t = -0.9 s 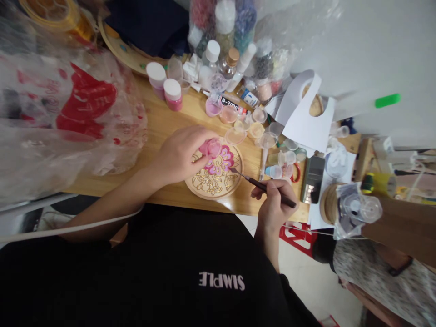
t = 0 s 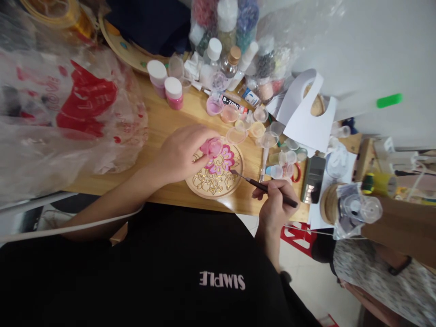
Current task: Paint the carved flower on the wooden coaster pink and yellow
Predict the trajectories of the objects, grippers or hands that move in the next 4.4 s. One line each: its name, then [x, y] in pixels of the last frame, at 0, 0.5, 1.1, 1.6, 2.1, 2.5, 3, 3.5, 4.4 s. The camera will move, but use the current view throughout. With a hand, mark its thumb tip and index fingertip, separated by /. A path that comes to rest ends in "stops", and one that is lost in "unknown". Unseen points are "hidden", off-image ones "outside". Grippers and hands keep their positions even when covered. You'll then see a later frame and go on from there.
small clear cup of pink paint: [213, 146] [214, 147] [214, 147] [203, 139] [219, 135] [212, 123] [212, 126] stops
palette knife with dark handle: [266, 189] [266, 189] [266, 189] [271, 181] [266, 184] [270, 182] [273, 159] [249, 143] [249, 141]
left hand: [209, 151]/[218, 141] [210, 151]/[219, 142] [209, 151]/[219, 142] [206, 146]/[208, 133] [219, 143]/[223, 130] [218, 135]/[218, 118] [213, 134]/[218, 122] [215, 132]/[223, 128] [214, 133]/[220, 125]
right hand: [270, 183]/[263, 189] [269, 182]/[263, 188] [269, 182]/[262, 188] [282, 176]/[275, 184] [281, 180]/[271, 184] [285, 176]/[274, 180] [294, 154]/[277, 162] [254, 133]/[243, 143] [261, 132]/[251, 140]

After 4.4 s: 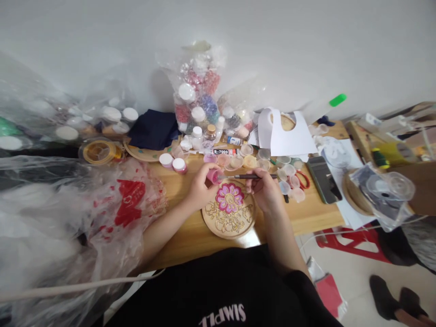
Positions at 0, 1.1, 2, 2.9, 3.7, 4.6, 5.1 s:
palette knife with dark handle: [247, 176] [278, 211] stops
right hand: [253, 166]/[249, 174] [284, 205]/[279, 209] [283, 207]/[279, 212] [284, 204]/[277, 210] stops

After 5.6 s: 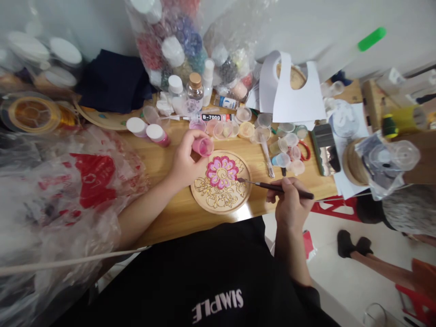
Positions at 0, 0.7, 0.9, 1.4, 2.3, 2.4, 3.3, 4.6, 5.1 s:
palette knife with dark handle: [275, 187] [275, 187] [275, 188] [270, 195] stops
right hand: [281, 178]/[274, 187] [281, 178]/[273, 185] [281, 177]/[272, 187] [273, 186]/[263, 195] [266, 190]/[259, 203] [268, 190]/[260, 202] [268, 189]/[261, 197] stops

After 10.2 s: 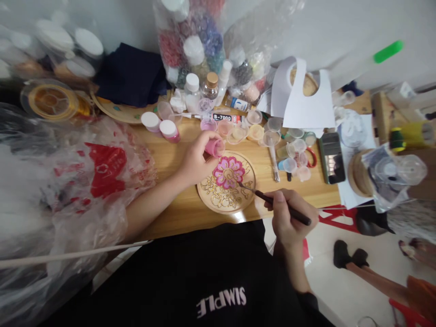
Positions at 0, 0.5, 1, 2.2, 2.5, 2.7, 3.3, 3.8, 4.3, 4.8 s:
palette knife with dark handle: [273, 202] [273, 202] [272, 201] [271, 201] [270, 201] [276, 202] [256, 157] [250, 150] [255, 149] [286, 191]
right hand: [273, 193]/[264, 200] [275, 193]/[265, 200] [272, 193]/[263, 200] [272, 193]/[262, 200] [272, 193]/[263, 203] [282, 193]/[269, 199] [263, 146]/[254, 158] [253, 140]/[251, 153] [261, 137]/[259, 147] [301, 184]/[294, 193]

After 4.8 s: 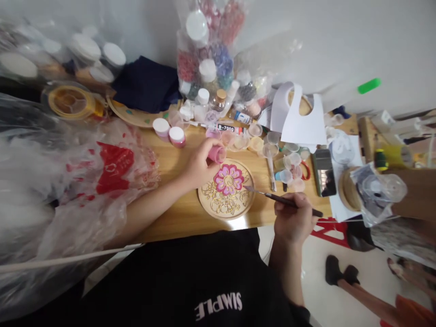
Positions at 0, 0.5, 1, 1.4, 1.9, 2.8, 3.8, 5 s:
palette knife with dark handle: [283, 200] [271, 203] [269, 204] [271, 205] [271, 205] [271, 206] [267, 216] [267, 197]
right hand: [297, 194]/[291, 202] [278, 196]/[270, 204] [274, 196]/[265, 204] [276, 196]/[267, 203] [275, 197]/[267, 203] [277, 199]/[267, 204] [270, 211]/[264, 219] [280, 186]/[273, 198]

